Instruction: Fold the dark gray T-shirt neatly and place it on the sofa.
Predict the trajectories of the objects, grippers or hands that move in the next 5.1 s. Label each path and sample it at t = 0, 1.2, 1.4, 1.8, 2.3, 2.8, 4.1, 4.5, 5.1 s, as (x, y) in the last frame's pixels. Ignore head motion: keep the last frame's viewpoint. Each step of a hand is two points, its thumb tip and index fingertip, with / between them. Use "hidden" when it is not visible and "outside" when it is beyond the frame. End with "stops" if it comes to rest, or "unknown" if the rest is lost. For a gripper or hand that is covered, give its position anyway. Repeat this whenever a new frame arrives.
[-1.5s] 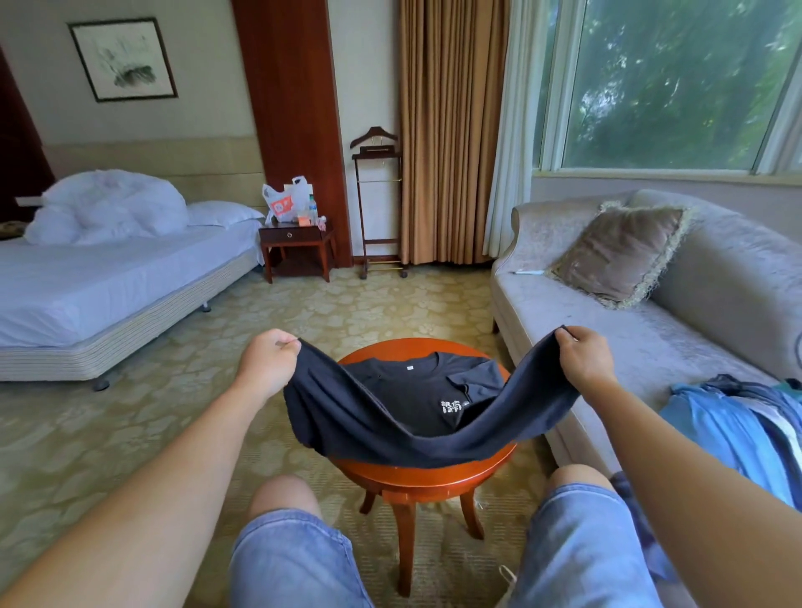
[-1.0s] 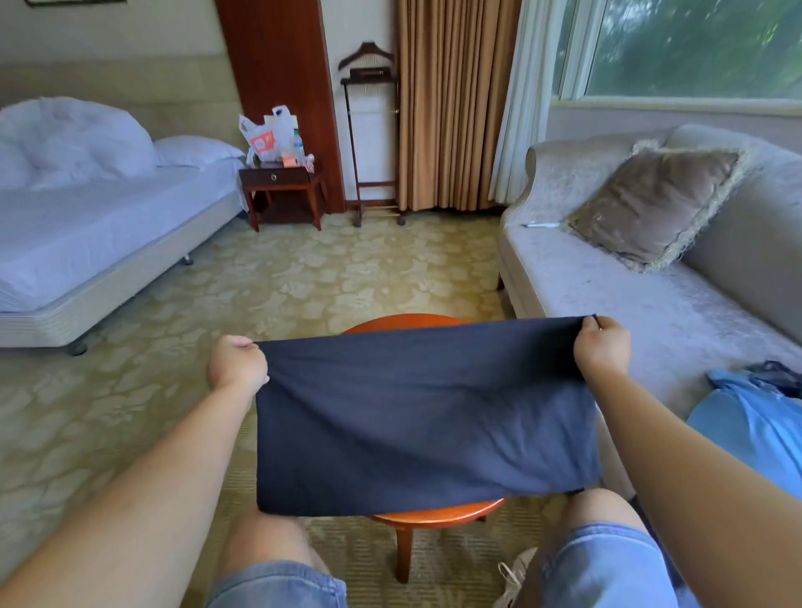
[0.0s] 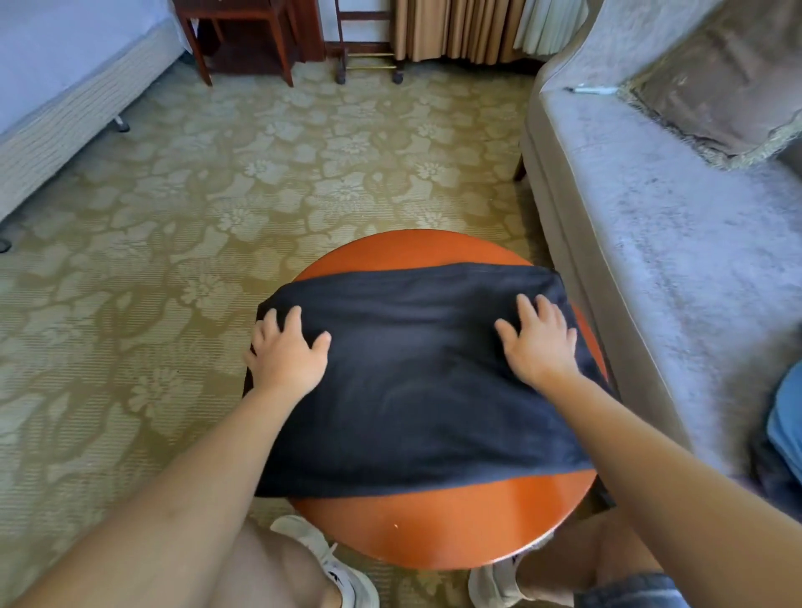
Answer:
dark gray T-shirt: (420, 380) (438, 359) (437, 359) (423, 360) (434, 363) (481, 334) (452, 352) (425, 366) (436, 376)
left hand: (324, 330)/(292, 304) (322, 357)/(261, 323) (314, 362)/(267, 317) (287, 360)/(294, 336) (348, 327)/(343, 267) (572, 367)/(547, 296) (427, 399)/(410, 337) (339, 344)/(293, 309) (360, 358)/(321, 320)
right hand: (500, 318)/(521, 295) (461, 373)/(491, 333) (459, 379)/(484, 341) (440, 381)/(468, 342) (528, 391)/(534, 367) (609, 350)/(577, 350) (517, 336)/(540, 296) (492, 345)/(501, 346) (514, 335)/(561, 320)

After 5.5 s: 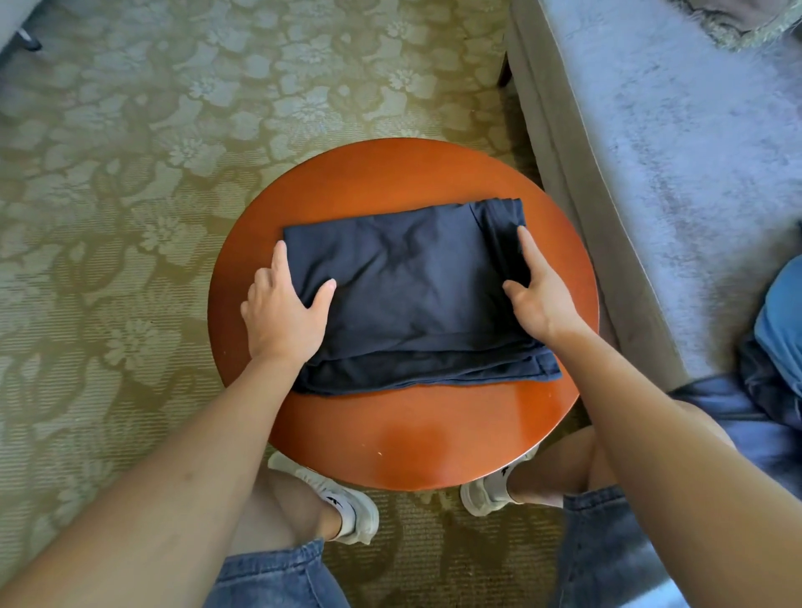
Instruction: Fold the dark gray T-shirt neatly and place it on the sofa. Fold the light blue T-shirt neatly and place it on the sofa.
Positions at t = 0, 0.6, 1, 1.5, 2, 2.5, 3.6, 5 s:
dark gray T-shirt: (414, 296) (412, 329) (522, 327) outside outside outside outside hidden
light blue printed T-shirt: (782, 326) (782, 326) (782, 326) (782, 326) (782, 326) (782, 326) outside (442, 242)
left hand: (328, 278)/(276, 242) (301, 314)/(313, 292) (411, 285)/(392, 230) outside outside outside (743, 353)/(724, 301) (330, 74)/(288, 170)
right hand: (508, 280)/(520, 227) (520, 313)/(509, 280) (677, 333)/(687, 269) outside outside outside outside outside

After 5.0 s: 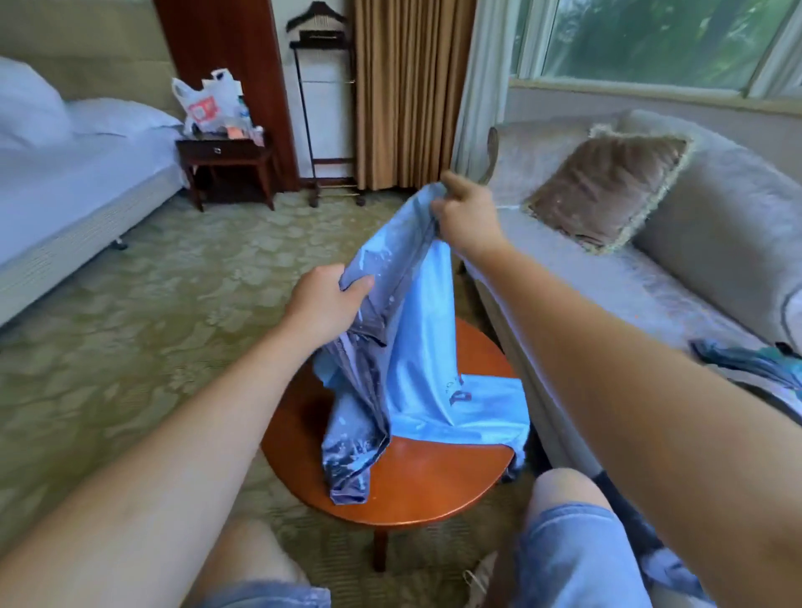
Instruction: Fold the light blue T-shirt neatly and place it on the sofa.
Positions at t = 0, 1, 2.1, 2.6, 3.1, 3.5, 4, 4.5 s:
light blue printed T-shirt: (411, 351) (397, 402) (409, 408) (390, 401) (400, 367) (380, 383) (414, 389) (412, 391)
left hand: (364, 274)/(349, 301) (394, 343)/(383, 329) (390, 350)/(395, 347) (354, 270)/(356, 272) (321, 221)/(319, 225) (207, 207)/(209, 210) (399, 345)/(397, 333) (367, 315)/(366, 325)
right hand: (428, 209)/(439, 184) (410, 359)/(406, 358) (405, 356)/(407, 342) (377, 376)/(381, 357) (357, 383)/(364, 395) (397, 402)/(402, 405) (394, 320)/(392, 326) (435, 378)/(440, 386)

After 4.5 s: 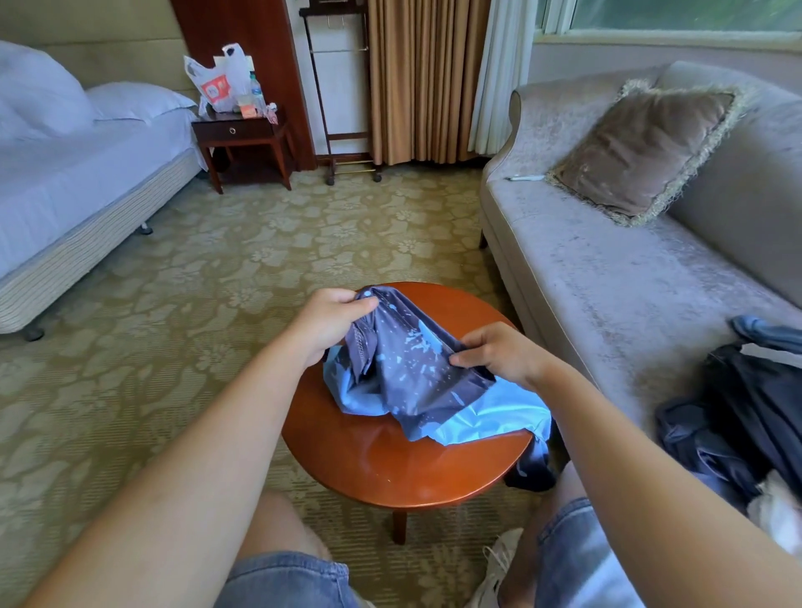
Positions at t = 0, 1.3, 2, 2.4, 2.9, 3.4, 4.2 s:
light blue printed T-shirt: (426, 376) (417, 370) (426, 345) (401, 385) (370, 301) (319, 46) (415, 389)
left hand: (378, 300)/(377, 310) (322, 287)/(318, 278) (197, 71)/(202, 81) outside outside outside (269, 361)/(273, 361)
right hand: (450, 363)/(455, 372) (467, 308)/(467, 303) (496, 153)/(486, 151) outside outside outside (593, 340)/(583, 346)

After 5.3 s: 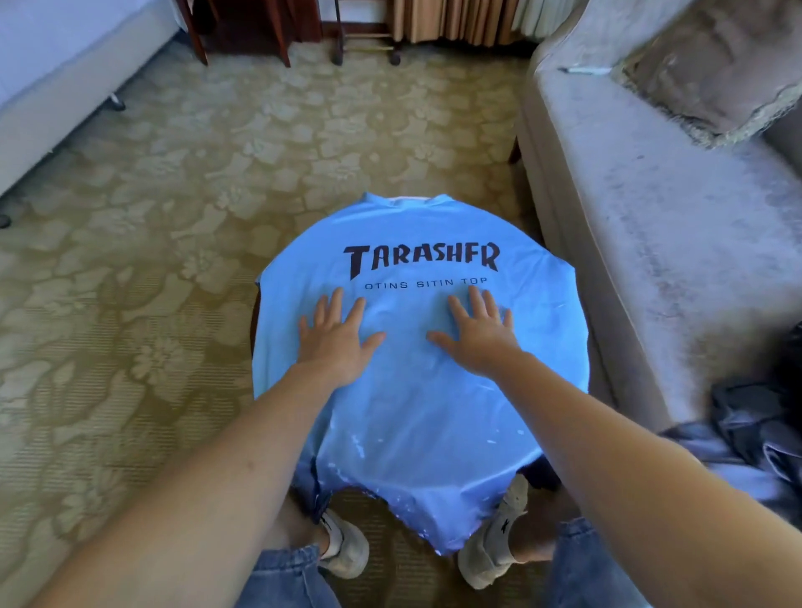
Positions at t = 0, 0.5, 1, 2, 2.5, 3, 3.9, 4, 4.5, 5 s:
light blue printed T-shirt: (416, 351) (418, 345) (424, 362) (422, 367) (435, 362) (436, 351) (447, 347) (446, 348) (448, 346) (415, 342)
left hand: (379, 331)/(358, 296) (385, 340)/(357, 300) (398, 388)/(367, 340) (382, 346)/(350, 308) (366, 311)/(342, 290) (278, 292)/(249, 291) (268, 282)/(243, 260) (280, 289)/(257, 257) (265, 294)/(240, 258) (232, 271)/(201, 219)
right hand: (431, 332)/(452, 295) (434, 340)/(456, 300) (448, 391)/(472, 339) (407, 326)/(426, 292) (435, 322)/(458, 288) (345, 314)/(369, 282) (373, 319)/(395, 282) (372, 319)/(394, 282) (369, 320)/(393, 282) (306, 319)/(335, 279)

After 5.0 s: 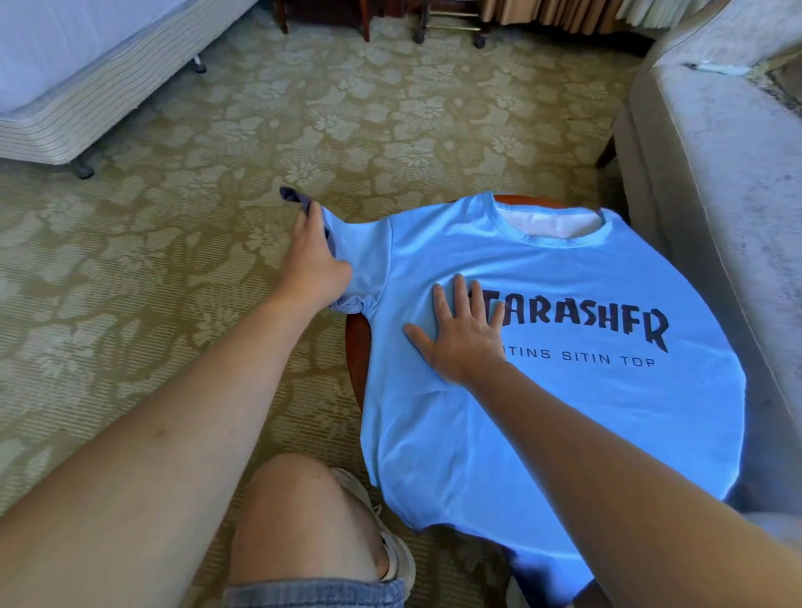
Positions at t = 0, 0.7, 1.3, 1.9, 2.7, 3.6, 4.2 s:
light blue printed T-shirt: (533, 370) (534, 381) (521, 378) (511, 367) (521, 362) (511, 379) (523, 370)
left hand: (336, 260)/(310, 198) (471, 316)/(442, 280) (436, 310)/(406, 275) (623, 335)/(594, 287) (626, 333)/(604, 294) (476, 308)/(431, 273) (502, 285)/(457, 248)
right hand: (407, 323)/(439, 281) (496, 344)/(525, 301) (466, 347)/(493, 305) (716, 343)/(753, 333) (691, 307)/(723, 280) (550, 332)/(572, 295) (580, 311)/(601, 277)

